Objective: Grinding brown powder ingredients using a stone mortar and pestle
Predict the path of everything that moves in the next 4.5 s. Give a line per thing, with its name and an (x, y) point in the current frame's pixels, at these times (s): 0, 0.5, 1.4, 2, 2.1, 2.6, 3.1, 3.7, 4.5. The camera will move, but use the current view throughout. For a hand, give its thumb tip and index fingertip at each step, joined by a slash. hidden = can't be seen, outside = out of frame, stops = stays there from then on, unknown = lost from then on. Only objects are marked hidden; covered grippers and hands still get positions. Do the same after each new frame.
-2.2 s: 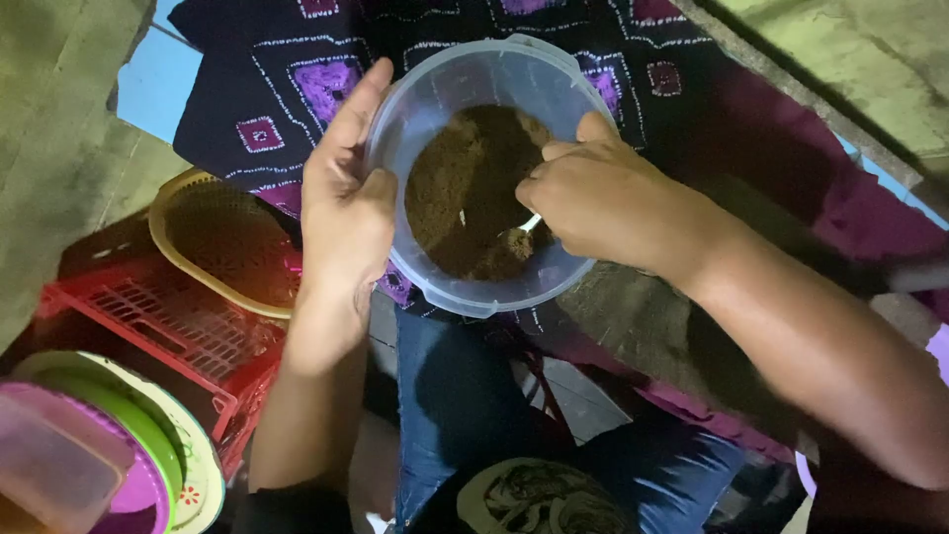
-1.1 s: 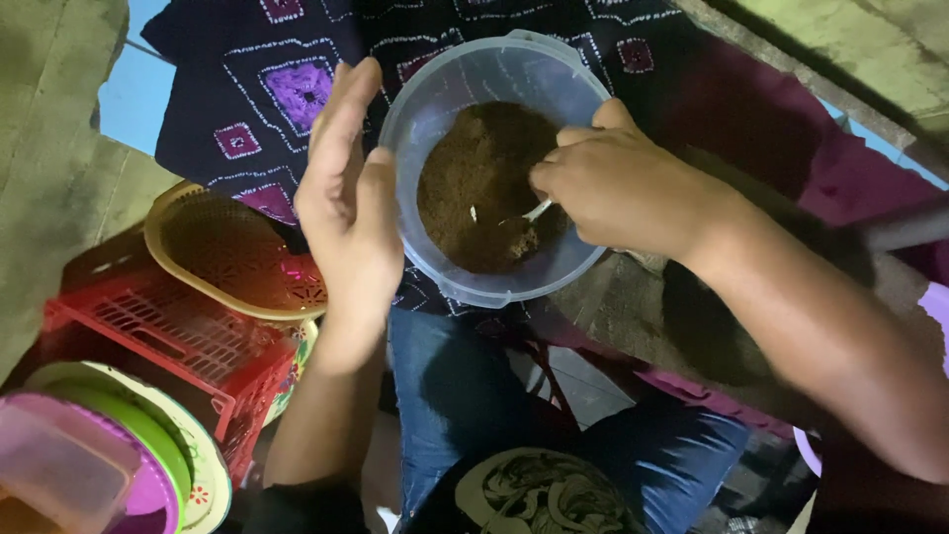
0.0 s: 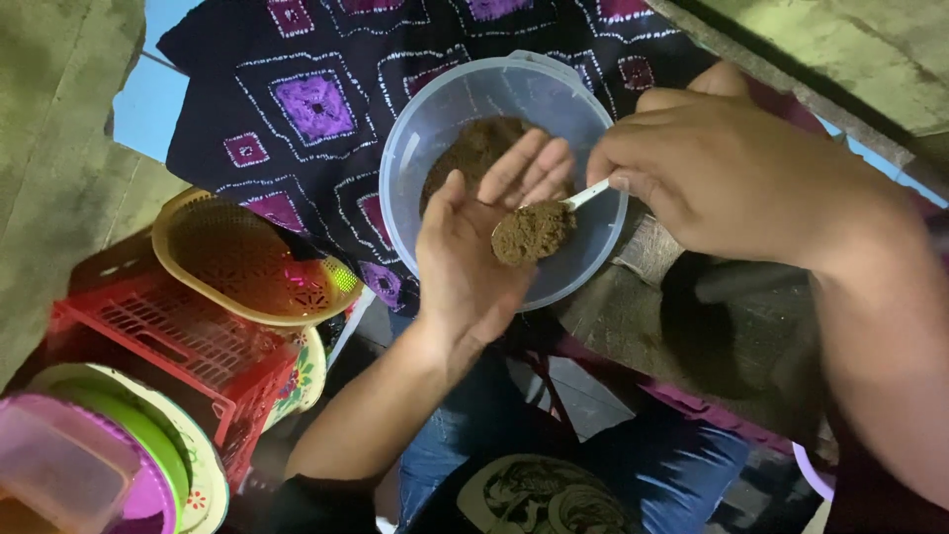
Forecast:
white plastic spoon: (574, 203) (630, 225) (776, 333) (743, 344) (753, 350) (765, 341) (704, 297) (513, 195) (487, 223)
left hand: (458, 170)/(546, 135) (524, 194)/(618, 165) (699, 258)/(775, 250) (719, 301)/(743, 250) (715, 300)/(744, 255) (706, 286)/(745, 251) (605, 245)/(673, 207) (365, 168)/(430, 94) (377, 154)/(441, 87)
right hand: (626, 183)/(608, 189) (699, 210)/(678, 213) (856, 351)/(835, 337) (800, 393)/(795, 357) (796, 393)/(801, 360) (829, 417)/(830, 373) (777, 318)/(771, 296) (548, 178)/(550, 178) (529, 198)/(524, 212)

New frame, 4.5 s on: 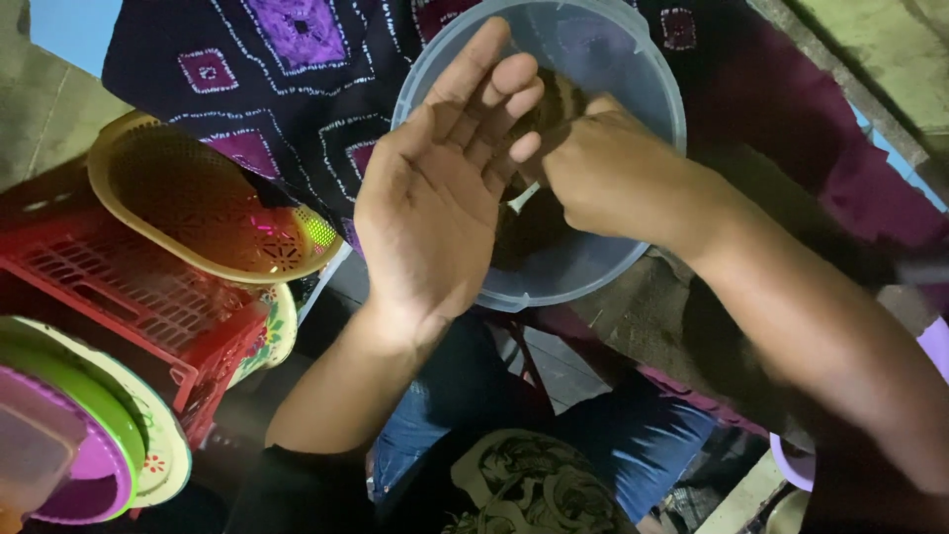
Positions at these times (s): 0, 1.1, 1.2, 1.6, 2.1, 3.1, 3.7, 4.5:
white plastic spoon: (522, 199) (600, 168) (602, 170) (664, 192) (786, 294) (767, 338) (793, 348) (707, 238)
left hand: (424, 119)/(501, 37) (470, 148)/(573, 95) (486, 147)/(591, 96) (552, 165)/(648, 123) (707, 236)/(806, 226) (780, 305)/(811, 271) (768, 296)/(812, 265) (545, 190)/(617, 94)
right hand: (572, 173)/(564, 189) (679, 123)/(662, 152) (676, 123)/(655, 147) (754, 157)/(721, 175) (901, 298)/(856, 292) (807, 381)/(814, 358) (839, 389)/(840, 379) (779, 243)/(765, 231)

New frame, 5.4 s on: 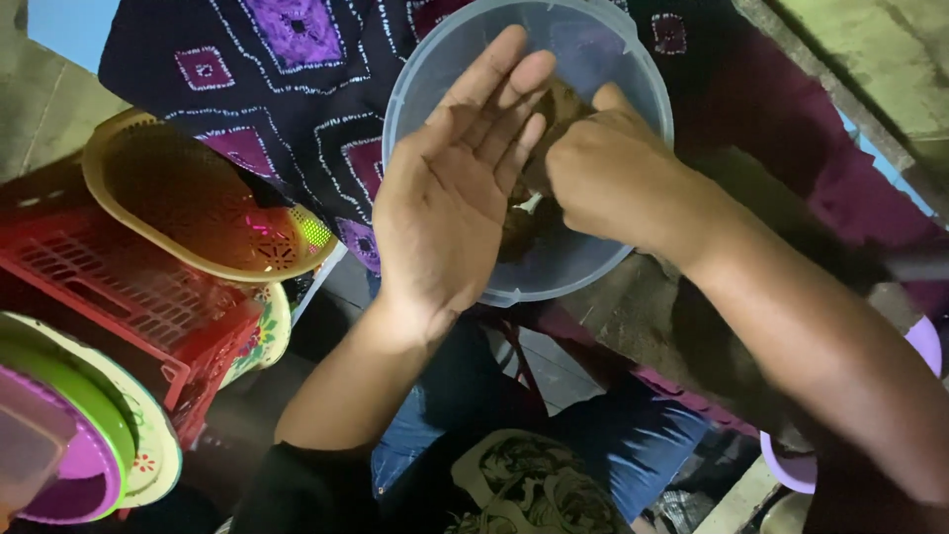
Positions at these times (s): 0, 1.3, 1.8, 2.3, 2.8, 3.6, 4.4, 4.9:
white plastic spoon: (528, 205) (620, 191) (763, 256) (833, 345) (784, 334) (832, 349) (561, 132) (513, 174)
left hand: (449, 122)/(520, 43) (497, 149)/(613, 111) (637, 195)/(731, 173) (789, 286)/(828, 253) (866, 358)/(871, 300) (779, 290)/(820, 248) (431, 152)/(478, 60) (425, 133)/(479, 62)
right hand: (578, 184)/(592, 202) (698, 158)/(644, 183) (847, 248)/(807, 251) (900, 362)/(877, 342) (817, 377)/(826, 342) (886, 377)/(892, 363) (595, 128)/(602, 129) (531, 149)/(533, 152)

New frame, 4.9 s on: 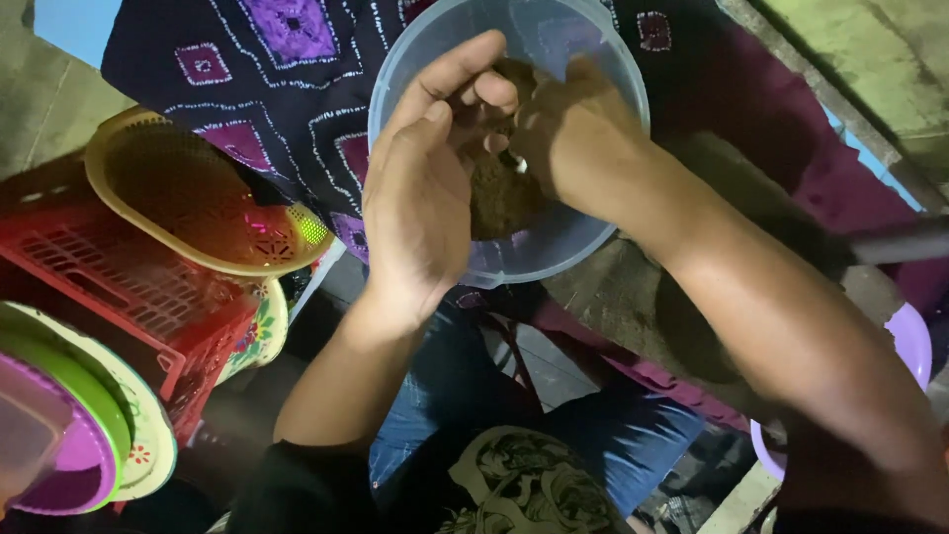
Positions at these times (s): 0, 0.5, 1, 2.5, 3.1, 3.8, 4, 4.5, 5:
white plastic spoon: (520, 165) (520, 171) (594, 131) (794, 311) (758, 308) (780, 315) (779, 291) (509, 180) (483, 120)
left hand: (439, 113)/(492, 45) (429, 112)/(473, 34) (437, 126)/(487, 53) (755, 266)/(798, 232) (753, 286)/(784, 236) (719, 256)/(769, 226) (679, 230)/(728, 178) (348, 87)/outside (358, 83)/(437, 1)
right hand: (538, 139)/(541, 143) (579, 142)/(582, 157) (643, 98)/(618, 107) (851, 327)/(812, 306) (783, 340)/(791, 312) (832, 353)/(834, 321) (829, 313)/(838, 293) (536, 173)/(533, 180) (520, 125)/(537, 122)

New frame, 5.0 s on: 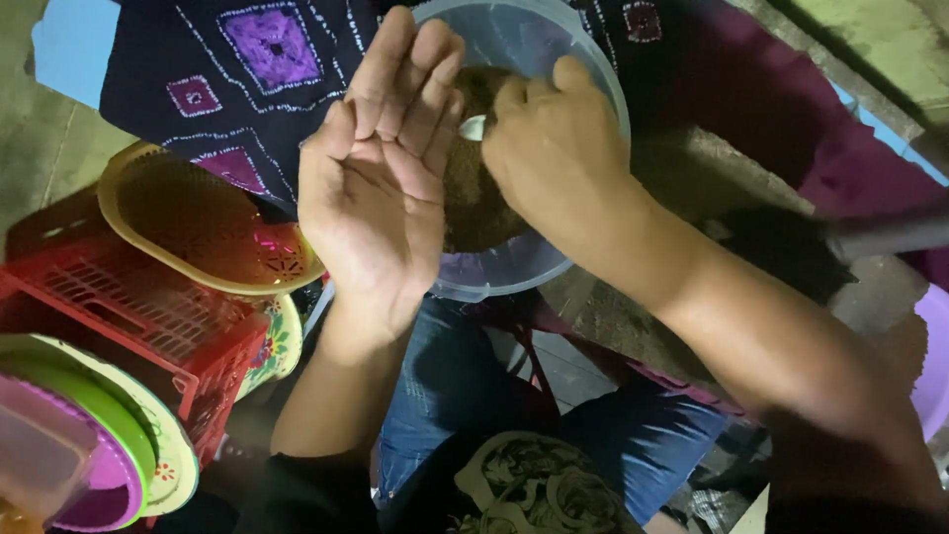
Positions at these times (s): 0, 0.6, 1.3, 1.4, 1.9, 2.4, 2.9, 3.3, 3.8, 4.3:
white plastic spoon: (476, 129) (482, 191) (517, 174) (534, 162) (555, 144) (611, 162) (787, 260) (798, 290) (762, 293) (795, 311)
left hand: (334, 120)/(407, 25) (336, 121)/(406, 33) (332, 126)/(404, 26) (341, 129)/(406, 35) (430, 136)/(492, 74) (499, 150)/(581, 93) (684, 217)/(774, 186) (722, 234)/(783, 196) (740, 255)/(780, 209) (741, 260)/(792, 220)
right hand: (513, 130)/(531, 125) (527, 170)/(523, 176) (546, 145)/(521, 148) (573, 133)/(540, 136) (602, 114)/(574, 109) (665, 136)/(629, 140) (859, 261)/(827, 252) (863, 304)/(831, 284) (816, 331)/(800, 302) (845, 361)/(845, 324)

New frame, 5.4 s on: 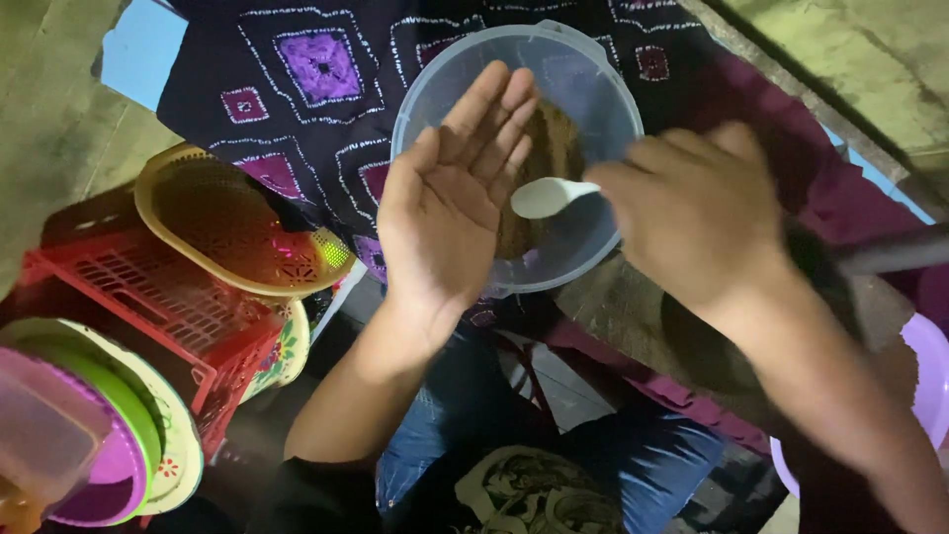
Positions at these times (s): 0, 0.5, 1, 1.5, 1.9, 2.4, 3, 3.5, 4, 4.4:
white plastic spoon: (566, 193) (513, 207) (516, 211) (526, 184) (579, 156) (634, 191) (794, 302) (831, 349) (768, 332) (775, 343)
left hand: (433, 138)/(504, 75) (427, 126)/(495, 67) (431, 128)/(497, 67) (379, 135)/(446, 45) (432, 162)/(480, 94) (525, 171)/(593, 120) (680, 250)/(754, 221) (736, 287)/(800, 272) (797, 334)/(829, 298) (789, 319)/(815, 293)
right hand: (611, 186)/(598, 165) (513, 164)/(505, 131) (549, 187)/(545, 195) (553, 157)/(538, 164) (651, 128)/(600, 127) (703, 165)/(654, 165) (862, 302)/(824, 289) (903, 367)/(858, 343) (819, 358)/(812, 335) (814, 389)/(815, 362)

